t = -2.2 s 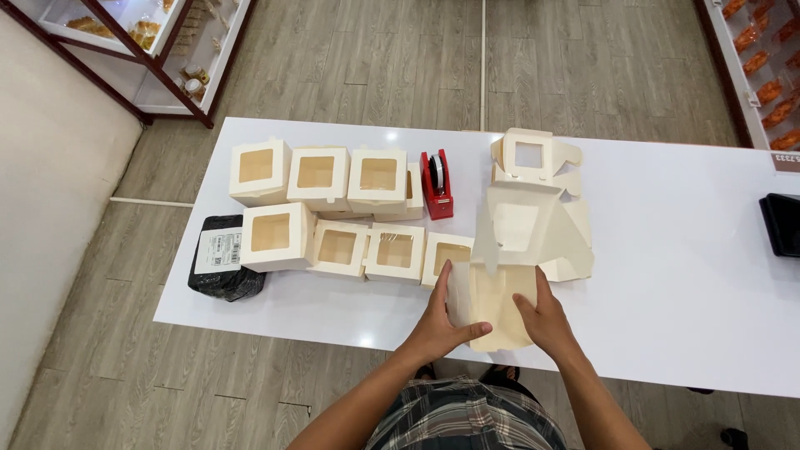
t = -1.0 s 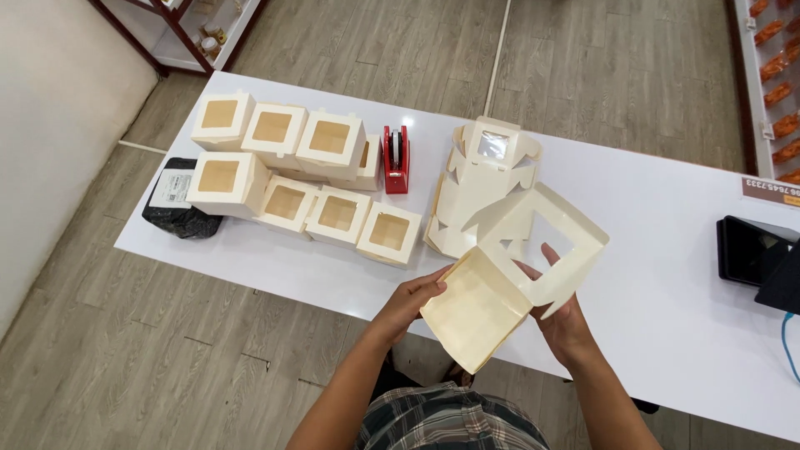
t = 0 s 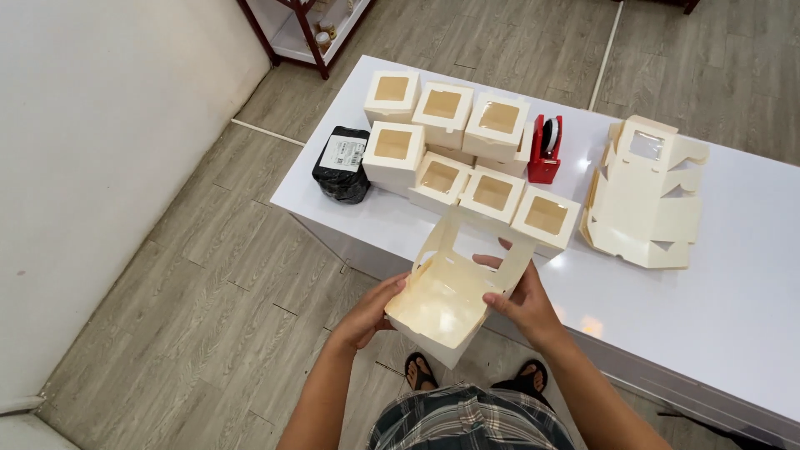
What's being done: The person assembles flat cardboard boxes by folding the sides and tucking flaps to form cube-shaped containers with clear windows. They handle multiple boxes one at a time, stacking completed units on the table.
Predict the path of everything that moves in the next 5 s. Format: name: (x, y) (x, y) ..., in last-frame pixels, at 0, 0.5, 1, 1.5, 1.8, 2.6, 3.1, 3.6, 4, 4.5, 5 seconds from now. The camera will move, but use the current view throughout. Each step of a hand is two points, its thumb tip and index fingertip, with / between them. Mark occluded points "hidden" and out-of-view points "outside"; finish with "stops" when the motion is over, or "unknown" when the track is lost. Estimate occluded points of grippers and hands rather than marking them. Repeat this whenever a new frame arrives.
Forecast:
cream cardboard window box: (450, 290) (407, 260) (471, 227) (564, 195) (571, 185) (427, 138) (418, 134) (415, 150) (414, 157) (463, 162) (511, 172)
left hand: (403, 278)/(409, 273) (405, 311)/(400, 283) (466, 279)/(459, 272) (560, 240)/(560, 228) (571, 222)/(570, 211) (400, 109)/(405, 82) (380, 110)/(388, 88) (366, 124)/(361, 116) (375, 131)/(370, 132) (431, 125)/(447, 105) (465, 122)/(483, 97)
right hand: (485, 293)/(504, 240) (435, 275)/(466, 228) (483, 273)/(528, 200) (569, 231)/(603, 169) (576, 220)/(608, 162) (451, 175)/(489, 145) (478, 132)/(451, 125) (478, 150)/(456, 146) (470, 144)/(458, 140) (503, 212)/(506, 159) (537, 229)/(551, 168)

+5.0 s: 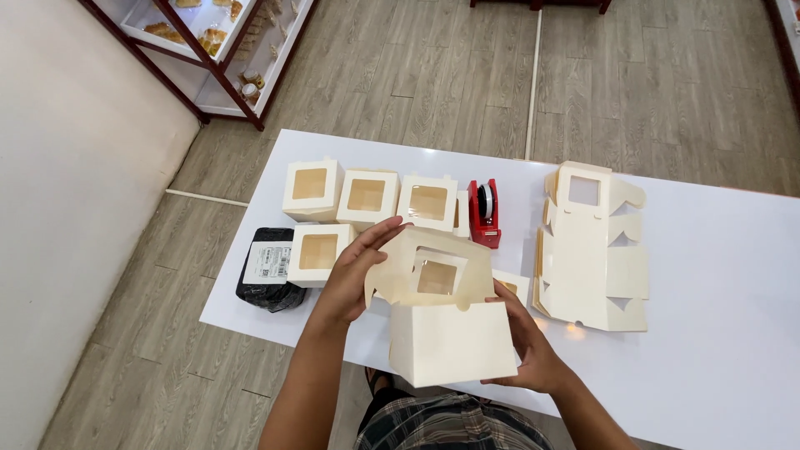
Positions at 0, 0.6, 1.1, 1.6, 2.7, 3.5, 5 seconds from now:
cream cardboard window box: (444, 312) (335, 291) (274, 286) (287, 281) (388, 300) (318, 283) (205, 323)
left hand: (383, 259)/(399, 221) (261, 272)/(280, 238) (192, 312)/(197, 249) (212, 295)/(231, 255) (355, 298)/(338, 257) (238, 327)/(277, 288) (120, 338)/(179, 266)
right hand: (483, 382)/(487, 299) (380, 336)/(394, 288) (327, 302)/(352, 263) (329, 302)/(364, 262) (429, 357)/(439, 316) (376, 320)/(391, 274) (247, 341)/(279, 283)

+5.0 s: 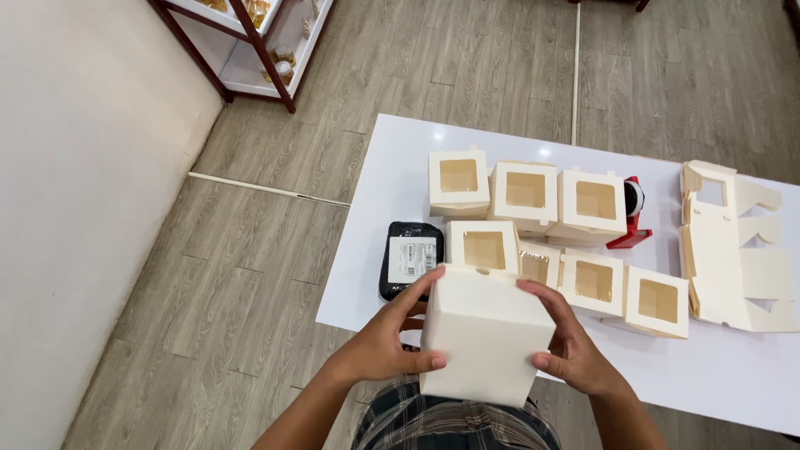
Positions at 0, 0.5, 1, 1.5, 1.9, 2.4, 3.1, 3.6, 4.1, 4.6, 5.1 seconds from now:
cream cardboard window box: (485, 335) (583, 381) (626, 408) (595, 414) (592, 402) (592, 400) (579, 381) (578, 377) (585, 378) (575, 376) (573, 386)
left hand: (446, 358)/(441, 268) (543, 363)/(549, 334) (597, 436)/(600, 354) outside/(594, 421) (562, 415)/(589, 398) (569, 395)/(607, 400) (564, 340)/(576, 314) (580, 337)/(583, 305) (583, 351)/(599, 315) (554, 318)/(575, 307) (541, 348)/(568, 360)
right hand: (532, 355)/(522, 287) (642, 373)/(600, 346) (706, 391)/(643, 362) (640, 422)/(592, 370) (628, 406)/(582, 344) (628, 403)/(588, 342) (604, 365)/(582, 328) (617, 363)/(588, 326) (621, 340)/(615, 306) (614, 350)/(599, 318) (616, 364)/(601, 329)

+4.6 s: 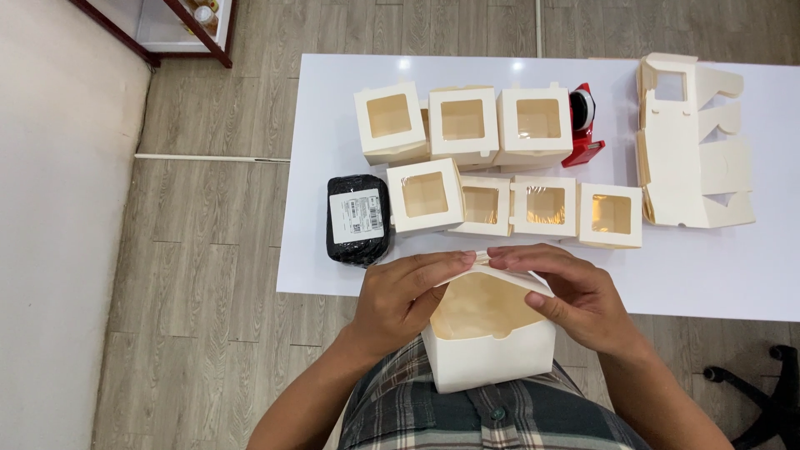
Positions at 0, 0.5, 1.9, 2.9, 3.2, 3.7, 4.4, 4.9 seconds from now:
cream cardboard window box: (490, 325) (488, 336) (477, 335) (566, 242) (505, 193) (492, 190) (496, 204) (490, 206)
left hand: (452, 276)/(471, 261) (442, 308)/(467, 317) (449, 354)/(437, 339) (571, 279)/(581, 276) (448, 231)/(456, 216) (408, 224)/(404, 193) (490, 209)/(478, 168) (489, 238)/(490, 168)
right hand: (522, 295)/(506, 265) (525, 309)/(510, 276) (525, 343)/(512, 335) (595, 281)/(594, 255) (522, 251)/(532, 216) (512, 215)/(535, 192) (502, 187)/(513, 167) (499, 189)/(513, 172)

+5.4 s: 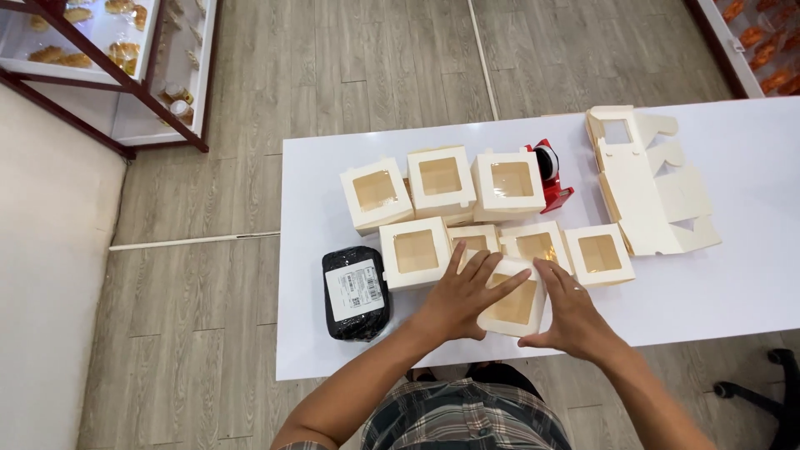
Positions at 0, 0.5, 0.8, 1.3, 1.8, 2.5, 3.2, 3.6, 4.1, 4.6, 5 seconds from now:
cream cardboard window box: (512, 297) (509, 356) (563, 368) (576, 405) outside outside (521, 346) (488, 283) (478, 243) stops
stack of flat cardboard box blanks: (650, 183) (650, 183) (650, 183) (650, 183) (650, 183) (650, 183) (650, 183) (650, 183) (634, 181) (657, 182) (763, 192)
left hand: (479, 333)/(526, 274) (493, 404)/(515, 319) (560, 416)/(561, 324) (587, 448)/(559, 366) outside/(424, 411) outside (524, 387)/(462, 350) (514, 298)/(484, 299) (509, 279)/(477, 291) (584, 330)/(581, 328) (670, 299)/(661, 293)
right hand: (517, 342)/(531, 261) (521, 405)/(524, 320) (579, 414)/(563, 325) (598, 446)/(561, 363) outside/(471, 440) outside (562, 357)/(557, 322) (643, 304)/(612, 280) (686, 238)/(719, 230) (725, 234)/(718, 229) outside

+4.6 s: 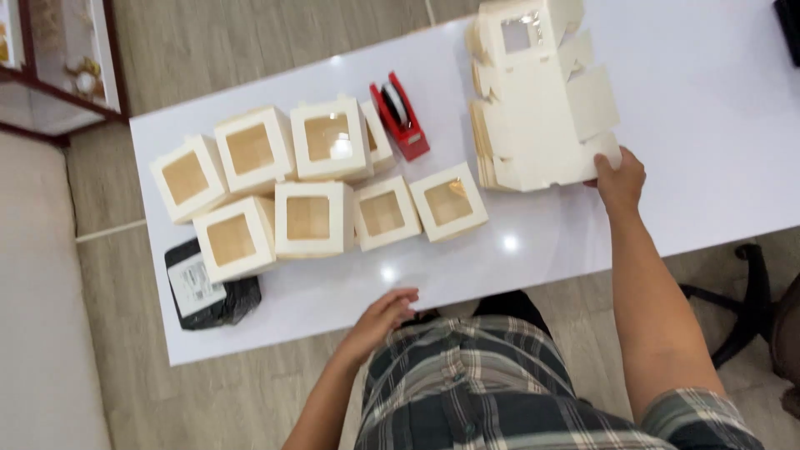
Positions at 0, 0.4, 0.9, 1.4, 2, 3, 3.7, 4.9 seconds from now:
cream cardboard window box: (448, 202) (448, 202) (457, 200) (480, 212) (382, 213) stops
stack of flat cardboard box blanks: (541, 100) (669, 92) (646, 82) (636, 81) (603, 111) (476, 87) stops
flat cardboard box blank with window: hidden hidden hidden hidden hidden (552, 100) (559, 182) (537, 201)
left hand: (405, 299)/(416, 292) (506, 251)/(507, 242) (503, 211)/(450, 194) (519, 241)/(464, 213) (420, 239)/(368, 217) (519, 233)/(521, 212) (562, 245)/(516, 246) (517, 298)/(529, 274)
right hand: (600, 158)/(600, 151) (739, 150)/(738, 149) (725, 141)/(728, 131) (692, 147)/(692, 138) (612, 190)/(613, 180) (627, 118)/(613, 100) (627, 242)/(621, 215) (572, 287)/(555, 260)

